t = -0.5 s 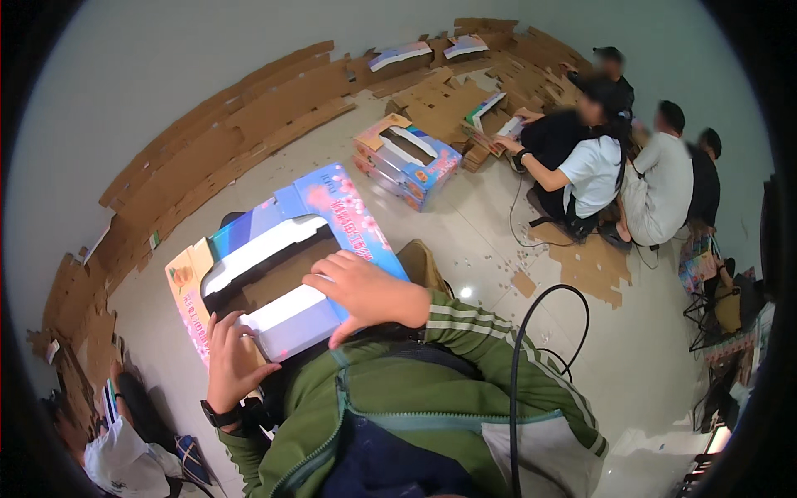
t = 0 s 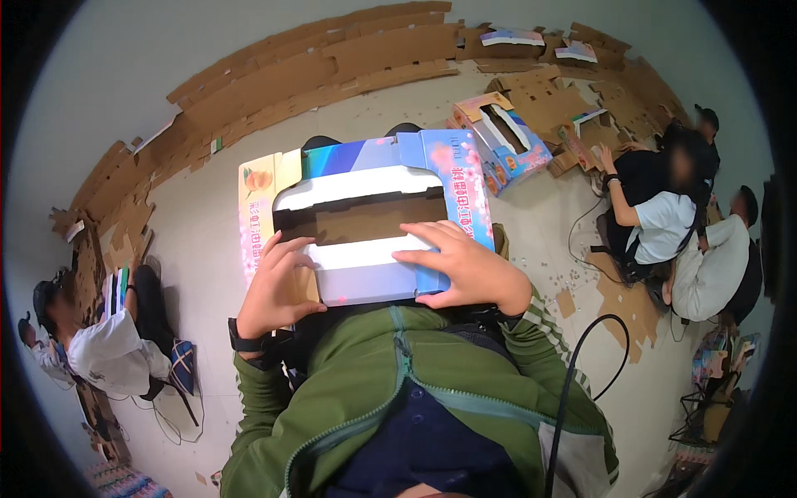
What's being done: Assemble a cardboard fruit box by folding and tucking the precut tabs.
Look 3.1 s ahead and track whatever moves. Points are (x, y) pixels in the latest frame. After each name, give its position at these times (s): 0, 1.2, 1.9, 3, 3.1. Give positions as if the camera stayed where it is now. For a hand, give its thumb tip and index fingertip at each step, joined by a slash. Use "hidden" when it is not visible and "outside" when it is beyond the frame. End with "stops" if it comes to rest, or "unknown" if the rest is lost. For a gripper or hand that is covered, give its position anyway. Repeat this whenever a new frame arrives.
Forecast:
colorful cardboard fruit box: (365, 220) (363, 237) (363, 245) (374, 220) (374, 221)
left hand: (323, 311)/(311, 271) (320, 320)/(316, 284) (323, 333)/(337, 309) (330, 284)/(331, 254) (323, 280)/(328, 251)
right hand: (426, 296)/(403, 259) (429, 313)/(419, 271) (434, 314)/(417, 303) (432, 294)/(425, 281) (432, 294)/(425, 281)

